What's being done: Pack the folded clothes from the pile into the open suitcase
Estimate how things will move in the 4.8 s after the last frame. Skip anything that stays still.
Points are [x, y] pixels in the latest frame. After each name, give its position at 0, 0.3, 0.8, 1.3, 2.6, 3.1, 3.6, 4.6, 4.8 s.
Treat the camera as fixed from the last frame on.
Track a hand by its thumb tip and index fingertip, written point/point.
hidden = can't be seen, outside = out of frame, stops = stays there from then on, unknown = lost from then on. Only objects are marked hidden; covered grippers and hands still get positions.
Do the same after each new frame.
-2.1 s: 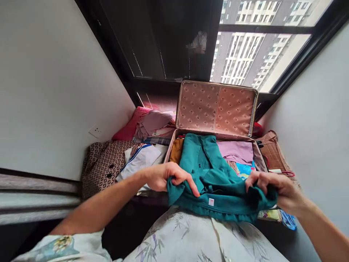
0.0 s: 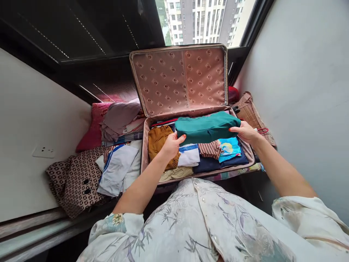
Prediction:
dark teal garment: [207, 127] [225, 151] [224, 154] [224, 155] [221, 159] stops
white garment with blue trim: [116, 170] [116, 170] [116, 170] [116, 170] hidden [111, 169] [113, 179] [220, 136] [217, 140]
left hand: [189, 135]/[188, 135] [213, 161]/[208, 160] [208, 164]/[204, 159] [217, 170]/[223, 153] unknown
right hand: [228, 131]/[225, 127] [243, 157]/[238, 150] [244, 159]/[246, 144] [235, 166]/[228, 147] [175, 162]/[172, 155] [140, 183]/[140, 174] [133, 160]/[133, 160] [224, 140]/[228, 130] [218, 142]/[220, 135]

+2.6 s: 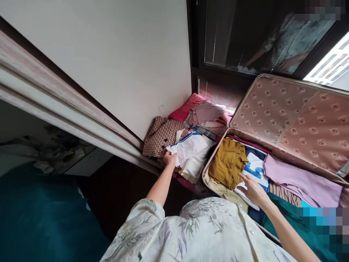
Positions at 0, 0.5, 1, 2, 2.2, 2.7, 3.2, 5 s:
white garment with blue trim: hidden [187, 145] [195, 157] [313, 205] [295, 203] [302, 203] [304, 200] [304, 200]
off-white garment with bamboo print: [196, 163] [196, 163] [196, 163] [196, 163] [196, 163] [196, 163] [196, 163] [201, 151]
right hand: [240, 185]/[237, 174] [204, 175]/[204, 167] [218, 156]/[210, 154] [316, 216]/[331, 209] [295, 206]/[301, 200] [300, 207]/[304, 202] [265, 180]/[269, 174] [211, 135]/[210, 135]

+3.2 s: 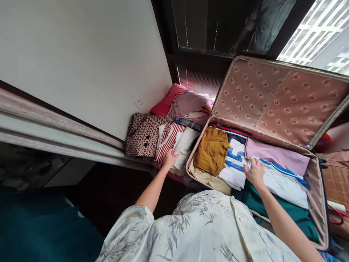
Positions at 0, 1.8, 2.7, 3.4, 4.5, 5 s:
off-white garment with bamboo print: [185, 148] [182, 142] [229, 143] stops
left hand: [178, 154]/[174, 150] [174, 161]/[174, 159] [209, 133]/[211, 130] [220, 144]/[222, 136] [172, 166]/[174, 163] [175, 167]/[179, 166]
right hand: [246, 164]/[249, 157] [194, 126]/[193, 127] [255, 145]/[256, 144] [231, 145]/[237, 141] unknown

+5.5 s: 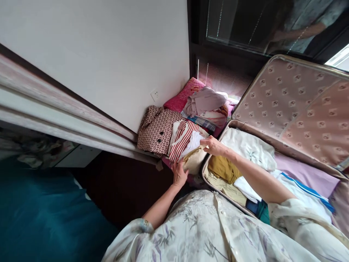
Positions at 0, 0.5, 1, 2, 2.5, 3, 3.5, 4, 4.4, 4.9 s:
pale yellow garment: [195, 159] [219, 149] [247, 184] [232, 181] [229, 187] stops
white garment with pink lettering: [192, 143] [192, 143] [192, 143] [196, 152] [195, 152] [220, 169] [242, 167] [235, 165] [237, 165] [238, 165]
left hand: [187, 169]/[184, 159] [190, 154]/[188, 150] [224, 160]/[224, 157] [191, 155]/[188, 148] [193, 154]/[193, 151] [211, 165]/[216, 154] [232, 148]/[235, 141] [229, 169]/[232, 155] [228, 170]/[232, 157] [187, 150]/[187, 147]
right hand: [205, 149]/[202, 149] [250, 143]/[252, 141] [273, 188]/[271, 184] [249, 197]/[250, 183] [250, 197]/[251, 184] [258, 186]/[251, 169] [262, 175]/[266, 170] [233, 171]/[237, 161] [236, 174]/[241, 164] [257, 192]/[260, 184]

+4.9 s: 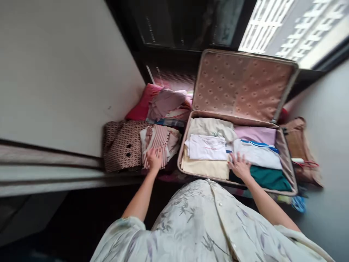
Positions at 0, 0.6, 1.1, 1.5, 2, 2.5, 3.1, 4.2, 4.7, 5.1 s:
red and white striped shirt: [155, 144] [159, 145] [157, 146] [157, 146] [157, 145] [155, 144] [191, 136] [200, 143] stops
plain white folded garment: hidden hidden hidden hidden hidden hidden [148, 140] [155, 143] stops
left hand: [161, 152]/[161, 149] [156, 155]/[148, 150] [156, 154]/[151, 151] [151, 156]/[150, 155] [157, 159]/[150, 157] [153, 160]/[152, 158] [182, 149]/[180, 141] [162, 160]/[162, 157] [158, 155]/[154, 156] [152, 152]/[153, 155]
right hand: [231, 164]/[232, 156] [231, 165]/[233, 158] [232, 165]/[235, 160] [202, 150]/[201, 144] [166, 136]/[167, 134] [159, 133]/[160, 130] [197, 118]/[200, 113] [194, 147]/[192, 140] [163, 151]/[166, 151] [155, 148]/[160, 148]

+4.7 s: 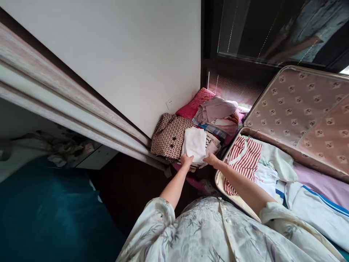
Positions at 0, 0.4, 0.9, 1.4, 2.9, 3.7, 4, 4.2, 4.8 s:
plain white folded garment: [195, 145] [194, 145] [212, 165] [275, 177] [271, 177] stops
wrinkled white folded garment: hidden hidden [191, 144] [191, 144] [204, 164] [282, 187] [283, 187] [281, 189] [287, 190]
left hand: [193, 156]/[189, 156] [191, 152]/[190, 155] [206, 159]/[210, 161] [264, 178]/[261, 164] [213, 173]/[213, 174] [257, 196]/[249, 193] [248, 194]/[242, 191] [241, 192]/[237, 189] [239, 191]/[233, 189]
right hand: [201, 155]/[203, 156] [196, 150]/[200, 151] [230, 182]/[227, 175] [283, 203]/[286, 203] [205, 162]/[205, 157] [304, 206]/[306, 195] [308, 212]/[312, 202] [305, 213]/[307, 203] [310, 192]/[311, 186]

